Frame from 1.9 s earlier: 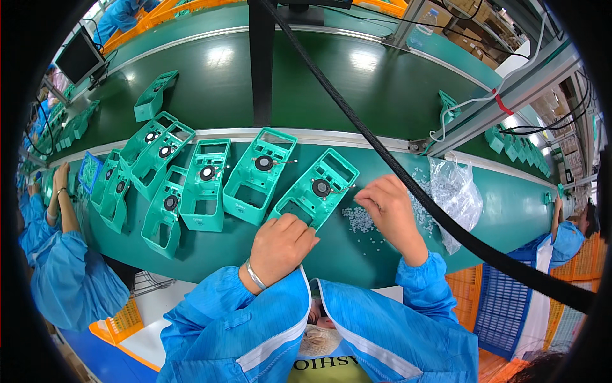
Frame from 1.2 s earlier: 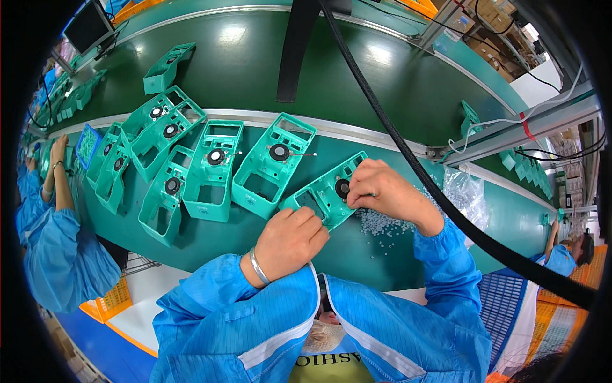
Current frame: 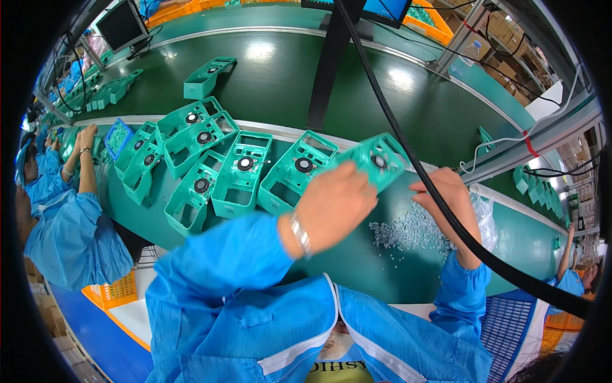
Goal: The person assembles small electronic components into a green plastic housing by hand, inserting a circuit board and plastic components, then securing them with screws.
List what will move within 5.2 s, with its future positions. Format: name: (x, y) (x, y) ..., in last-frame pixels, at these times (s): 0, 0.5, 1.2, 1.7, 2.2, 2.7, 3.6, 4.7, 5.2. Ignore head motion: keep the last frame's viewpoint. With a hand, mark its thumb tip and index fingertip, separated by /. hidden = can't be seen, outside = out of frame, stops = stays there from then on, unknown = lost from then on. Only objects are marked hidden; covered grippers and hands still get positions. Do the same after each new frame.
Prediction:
green plastic housing with speaker: (368, 168) (381, 105) (379, 112) stops
green plastic housing with speaker: (297, 172) (297, 172) (293, 172) (305, 199) (302, 225) (305, 226) stops
left hand: (367, 203)/(365, 197) (368, 135)/(363, 121) (303, 216)/(295, 208) (303, 244)/(295, 242) (297, 268)/(292, 267) (302, 268)/(298, 266) (294, 266)/(288, 265) stops
right hand: (414, 201)/(416, 191) (416, 225)/(418, 219) (386, 219)/(387, 219) (380, 213)/(383, 212) (319, 192)/(320, 191) (320, 195)/(321, 194) (391, 217)/(393, 213) (387, 219)/(388, 218) (356, 225)/(356, 221)

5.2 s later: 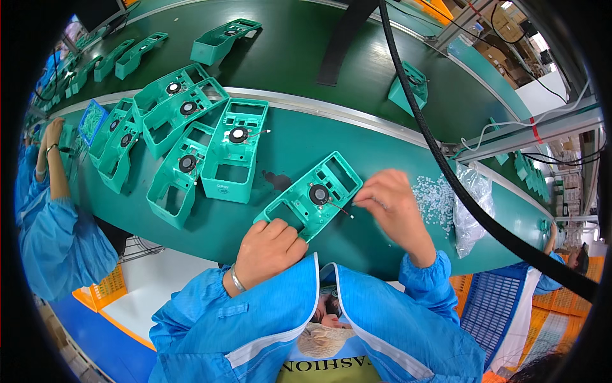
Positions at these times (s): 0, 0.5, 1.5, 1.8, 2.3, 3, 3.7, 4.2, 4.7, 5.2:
green plastic housing with speaker: (311, 200) (300, 200) (303, 206) (300, 206) (298, 205) (340, 134) (395, 73) stops
green plastic housing with speaker: (224, 41) (224, 41) (224, 41) (224, 41) (224, 41) (224, 41) (254, 34) (279, 32) (348, 112) (316, 197)
left hand: (297, 253)/(293, 251) (298, 253)/(294, 250) (300, 250)/(295, 249) (301, 249)/(295, 249) (299, 252)/(296, 250) (337, 175)/(329, 170) (261, 37)/(254, 31) (279, 39)/(268, 40) (347, 143)/(337, 139) (308, 240)/(298, 246)
right hand: (362, 202)/(364, 198) (333, 214)/(334, 211) (333, 210)/(334, 209) (334, 210)/(334, 209) (334, 211)/(334, 209) (388, 179)/(391, 171) (416, 191)/(418, 189) (398, 188)/(402, 186) (395, 183)/(398, 182) (397, 173)/(401, 173)

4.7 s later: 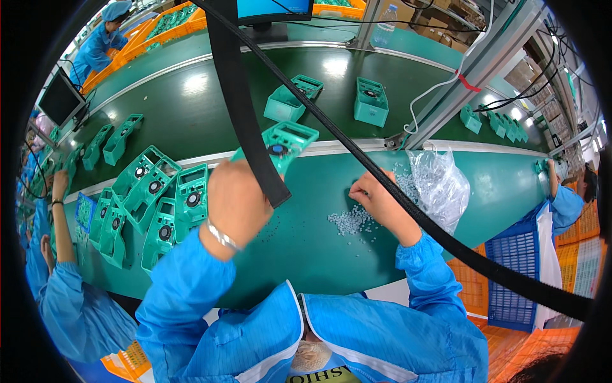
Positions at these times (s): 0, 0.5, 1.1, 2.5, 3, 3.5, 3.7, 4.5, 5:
green plastic housing with speaker: (273, 153) (271, 235) (266, 237) (248, 247) (263, 237) (262, 235) (261, 235) (249, 240) (248, 242)
left hand: (277, 182)/(266, 181) (281, 273)/(272, 280) (283, 275)/(275, 280) (288, 273)/(280, 279) (282, 272)/(275, 278) stops
right hand: (353, 196)/(355, 194) (351, 187)/(355, 185) (355, 193)/(356, 191) (281, 214)/(278, 211) (295, 221)/(283, 211) (352, 210)/(352, 207) (351, 210)/(352, 207) (291, 250)/(288, 246) (290, 248)/(284, 246)

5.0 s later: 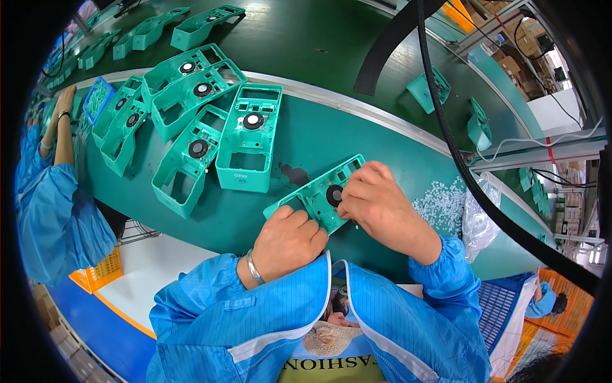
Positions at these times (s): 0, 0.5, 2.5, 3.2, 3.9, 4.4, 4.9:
green plastic housing with speaker: (319, 198) (319, 199) (389, 72) stops
green plastic housing with speaker: (250, 136) (250, 136) (279, 171) (296, 194) (302, 202) (301, 204) (297, 202)
left hand: (319, 240)/(314, 239) (318, 238)/(313, 240) (283, 221)/(286, 216) (289, 247)/(293, 237) (303, 247)/(295, 244) (310, 249)/(303, 243) (303, 254)/(302, 248)
right hand: (349, 218)/(346, 214) (343, 214)/(344, 211) (394, 195)/(396, 194) (401, 197)/(399, 194) (353, 180)/(356, 178) (321, 173)/(320, 171) (322, 188)/(314, 176)

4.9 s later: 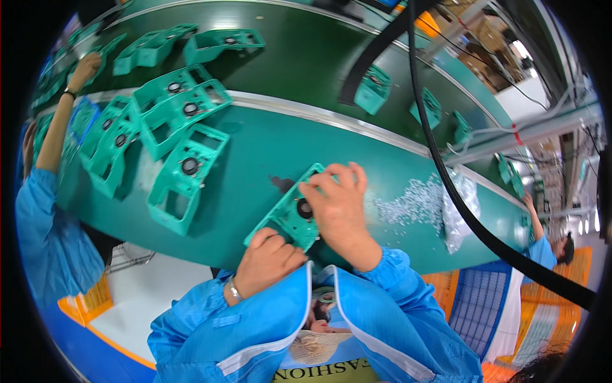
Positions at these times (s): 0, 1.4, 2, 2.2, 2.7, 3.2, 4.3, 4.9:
green plastic housing with speaker: (292, 213) (311, 206) (310, 206) (306, 208) (294, 211) (291, 212) (297, 203) (358, 62)
left hand: (301, 263)/(300, 257) (292, 256)/(290, 250) (291, 256)/(290, 250) (296, 256)/(292, 251) (288, 260)/(289, 252) (287, 261)/(290, 253) (295, 241)/(287, 238) (330, 84)/(321, 79)
right hand: (314, 198)/(305, 187) (380, 193)/(383, 191) (382, 198)/(384, 195) (386, 197)/(386, 195) (325, 217)/(325, 213) (321, 228)/(318, 224) (332, 214)/(329, 208) (405, 213)/(407, 209)

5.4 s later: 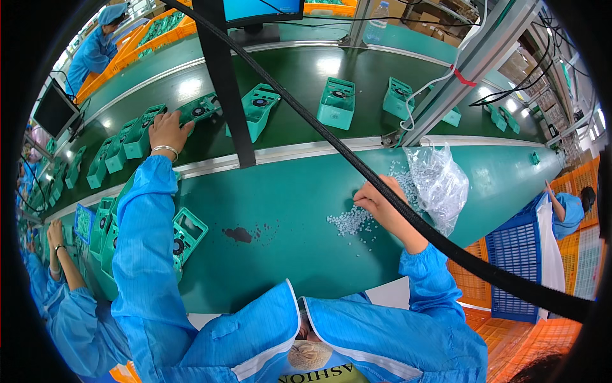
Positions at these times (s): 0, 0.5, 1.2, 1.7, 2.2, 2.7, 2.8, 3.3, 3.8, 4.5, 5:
green plastic housing with speaker: (194, 112) (183, 115) (240, 237) (257, 250) (257, 251) (256, 251) (255, 252) (254, 255) (249, 259) (251, 253) (257, 252)
left hand: (187, 122)/(178, 114) (180, 124)/(174, 129) (244, 280)/(233, 281) (266, 292)/(257, 297) (267, 294)/(258, 298) (267, 295)/(258, 298) (267, 295)/(260, 297) (268, 293)/(265, 295) (272, 296)/(267, 296) (268, 295)/(263, 294) (268, 294)/(259, 297)
right hand: (359, 202)/(360, 199) (356, 199)/(356, 197) (357, 200)/(357, 200) (355, 193)/(354, 190) (355, 194)/(355, 191) (357, 198)/(357, 195) (358, 196)/(357, 195) (303, 221)/(301, 218) (263, 230)/(261, 227) (267, 243)/(256, 232) (348, 208)/(348, 205)

